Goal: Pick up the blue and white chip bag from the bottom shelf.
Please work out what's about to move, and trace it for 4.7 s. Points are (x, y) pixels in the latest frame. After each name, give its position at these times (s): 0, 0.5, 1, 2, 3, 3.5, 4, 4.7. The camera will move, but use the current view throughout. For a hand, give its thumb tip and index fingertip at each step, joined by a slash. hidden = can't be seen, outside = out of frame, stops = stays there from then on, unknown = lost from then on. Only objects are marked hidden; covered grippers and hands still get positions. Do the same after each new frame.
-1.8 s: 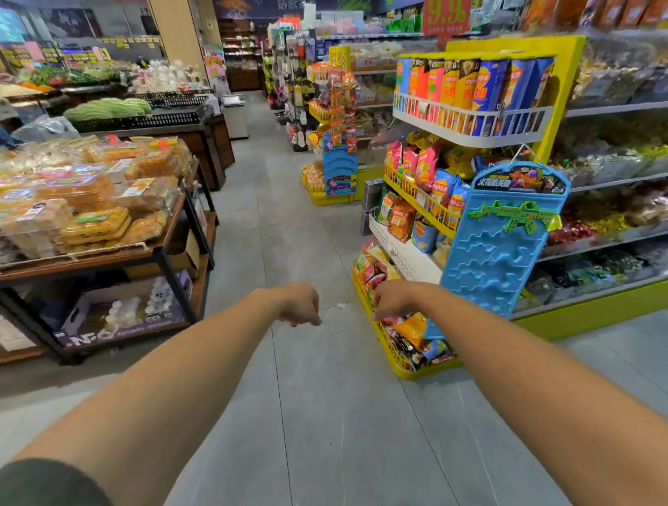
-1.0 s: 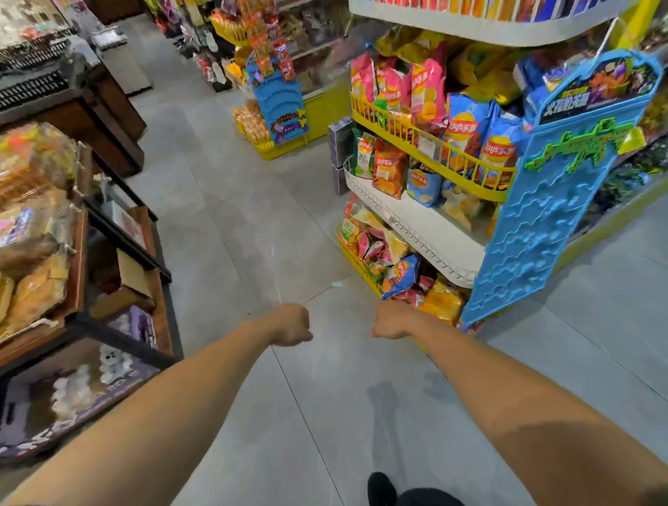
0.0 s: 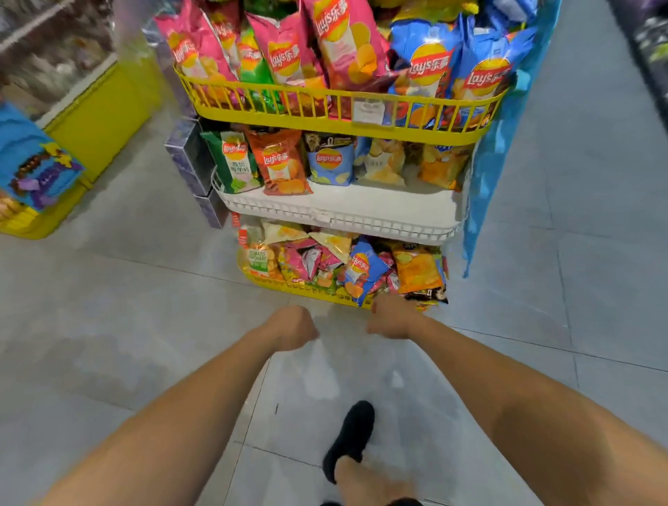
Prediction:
blue Lay's tomato chip bag: (363, 271) (363, 271) (363, 271) (376, 274) (381, 278) (386, 282) (394, 287) (375, 290)
cream-white chip bag: (333, 244) (333, 244) (333, 244) (355, 241) (366, 248) (371, 245) (358, 248) (328, 273)
left hand: (318, 327)/(307, 327) (308, 292)/(305, 289) (333, 280)/(333, 273) (353, 239)/(344, 234) (375, 260)/(358, 242) (378, 249)/(366, 247) (362, 234)/(354, 233) (333, 270)/(334, 258)
right hand: (368, 326)/(378, 323) (343, 298)/(354, 293) (350, 282)/(374, 281) (369, 279)/(388, 278) (378, 278)/(396, 279) (384, 283)/(402, 281) (395, 288)/(410, 286) (381, 294)/(395, 281)

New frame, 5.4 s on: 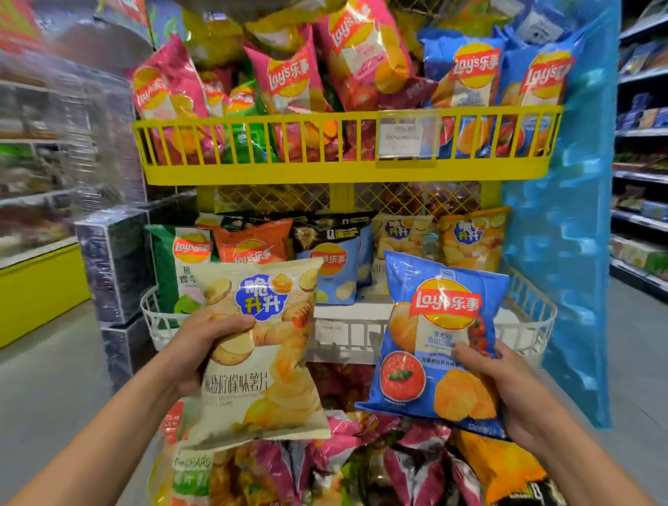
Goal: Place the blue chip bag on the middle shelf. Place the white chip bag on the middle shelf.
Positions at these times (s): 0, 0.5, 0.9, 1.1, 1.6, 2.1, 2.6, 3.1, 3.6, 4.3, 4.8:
blue Lay's tomato chip bag: (438, 342) (375, 256) (327, 254) (317, 280) stops
cream-white chip bag: (257, 353) (215, 327) (194, 313) (201, 313) (265, 297) (393, 259) (438, 245) (398, 266) stops
orange honey butter chip bag: (499, 459) (499, 459) (499, 459) (499, 459) (499, 459) (499, 459) (499, 459) (499, 459) (499, 459) (499, 459) (523, 438)
left hand: (260, 340)/(264, 318) (202, 300)/(208, 288) (173, 286)/(181, 273) (187, 284)/(187, 270) (255, 268)/(257, 258) (400, 222)/(385, 226) (407, 317)/(390, 317) (400, 334)/(362, 338) (397, 327)/(363, 336) (437, 439)/(435, 409) (431, 438)/(427, 404)
right hand: (447, 351)/(436, 333) (383, 262)/(382, 250) (332, 274)/(343, 260) (318, 296)/(335, 280) (344, 290)/(359, 288) (423, 269)/(411, 258) (441, 265)/(446, 260) (400, 292)/(416, 287) (433, 294)/(446, 266) (498, 449)/(501, 409) (489, 444)/(503, 435)

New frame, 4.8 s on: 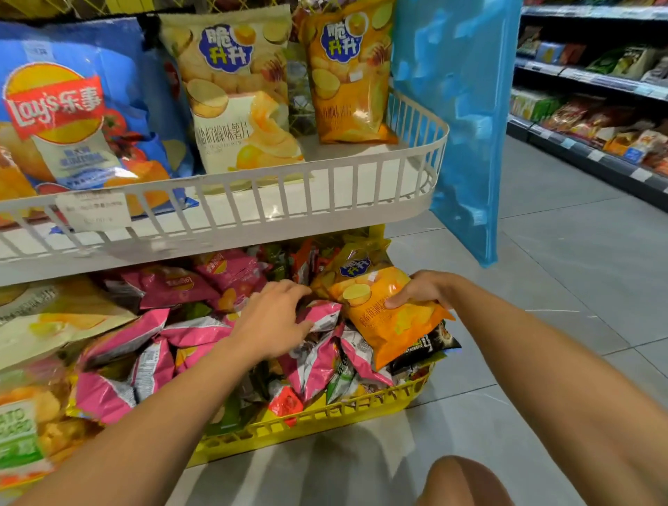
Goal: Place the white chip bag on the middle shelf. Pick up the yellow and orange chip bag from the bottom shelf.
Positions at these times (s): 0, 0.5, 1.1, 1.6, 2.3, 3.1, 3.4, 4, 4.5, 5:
orange honey butter chip bag: (382, 303) (436, 316) (464, 347) (461, 339) (439, 346) (377, 313) (357, 234) (251, 55) (348, 58) (357, 111)
yellow Lay's chip bag: hidden (364, 263) (360, 266) (351, 259) (337, 288) (126, 361) outside outside outside (30, 11)
left hand: (314, 319)/(311, 284) (344, 288)/(336, 272) (363, 276)/(346, 272) (353, 253)/(338, 252) (341, 275)/(327, 276) (74, 446)/(121, 324) outside outside outside outside
right hand: (381, 308)/(398, 294) (431, 315)/(440, 309) (454, 348)/(464, 335) (454, 337)/(464, 328) (455, 358)/(439, 342) (406, 380)/(397, 289) (368, 285)/(368, 211) (208, 14)/(268, 26) (346, 63)/(367, 40) (360, 123)/(381, 111)

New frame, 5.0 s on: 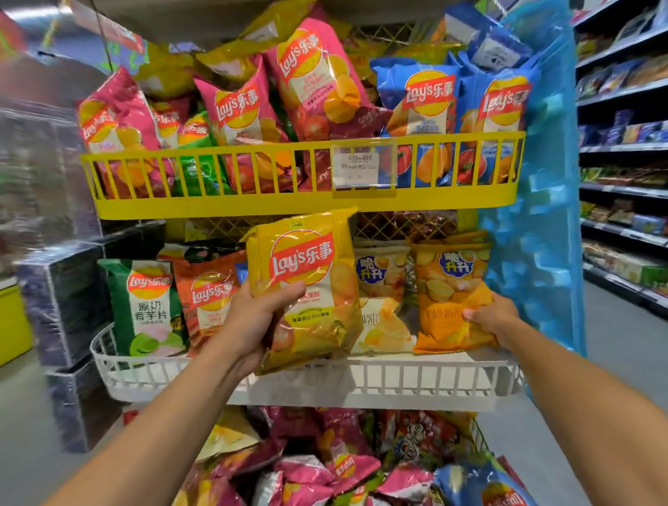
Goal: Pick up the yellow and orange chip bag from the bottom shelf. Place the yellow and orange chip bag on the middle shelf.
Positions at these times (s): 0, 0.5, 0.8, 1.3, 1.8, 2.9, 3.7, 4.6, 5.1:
yellow Lay's chip bag: (307, 289) (348, 278) (366, 300) (372, 324) stops
blue and black Lay's lime chip bag: (486, 488) (486, 488) (486, 488) (486, 488) (486, 488) outside (515, 498) outside outside
cream-white chip bag: (224, 433) (224, 433) (224, 433) (224, 433) (224, 433) (224, 433) (224, 433) (215, 425) (216, 421)
left hand: (304, 289)/(294, 272) (349, 280)/(335, 262) (369, 296)/(349, 280) (362, 324)/(338, 299) (394, 363)/(392, 327) outside/(387, 470) outside/(306, 455) (212, 406)/(188, 426) (214, 404)/(204, 402)
right hand: (458, 315)/(475, 304) (458, 327)/(473, 309) (452, 377)/(453, 363) (451, 375)/(454, 364) (448, 382)/(455, 359) outside/(527, 500) (519, 505)/outside (371, 500)/outside (367, 504)/outside

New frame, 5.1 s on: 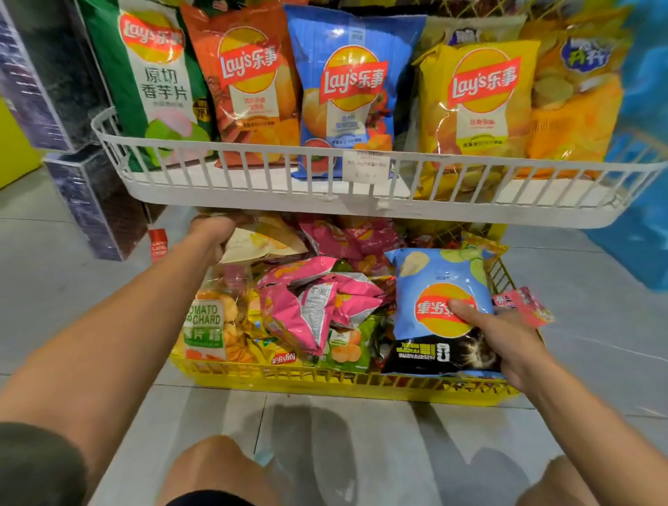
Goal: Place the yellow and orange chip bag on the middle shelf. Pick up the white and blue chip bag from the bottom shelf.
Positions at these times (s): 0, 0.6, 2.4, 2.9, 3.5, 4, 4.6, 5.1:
blue and black Lay's lime chip bag: (441, 310) (442, 305) hidden hidden hidden (539, 265) (548, 170) (541, 195)
cream-white chip bag: (256, 239) (237, 253) hidden hidden hidden (262, 95) (249, 69) (249, 69)
left hand: (255, 220)/(241, 218) (232, 246)/(239, 246) unknown

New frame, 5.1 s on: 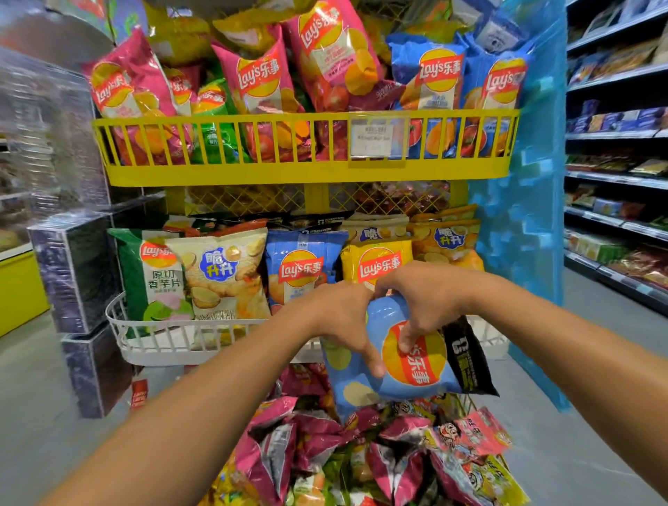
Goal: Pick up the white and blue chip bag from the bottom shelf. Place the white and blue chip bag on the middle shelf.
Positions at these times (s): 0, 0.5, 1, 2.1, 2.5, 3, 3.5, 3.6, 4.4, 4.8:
blue and black Lay's lime chip bag: (407, 355) (351, 283) (302, 248) (316, 280) (304, 289) stops
cream-white chip bag: (222, 284) (222, 284) (222, 284) (222, 284) (222, 284) (222, 284) (222, 286) (224, 284) (197, 210) (409, 263)
left hand: (388, 373)/(381, 303) (346, 306)/(328, 276) (312, 271)/(294, 251) (330, 307)/(324, 258) (325, 305)/(315, 261) (200, 291)/(173, 286) (238, 295)/(196, 276) (237, 290)/(209, 276) (211, 238)/(183, 199) (419, 273)/(389, 246)
right hand: (396, 352)/(372, 296) (419, 282)/(430, 240) (422, 335)/(425, 311) (419, 336)/(425, 314) (409, 333)/(419, 305) (368, 337)/(379, 303) (367, 342)/(378, 303) (366, 342)/(378, 303) (380, 332)/(387, 295) (472, 337)/(478, 305)

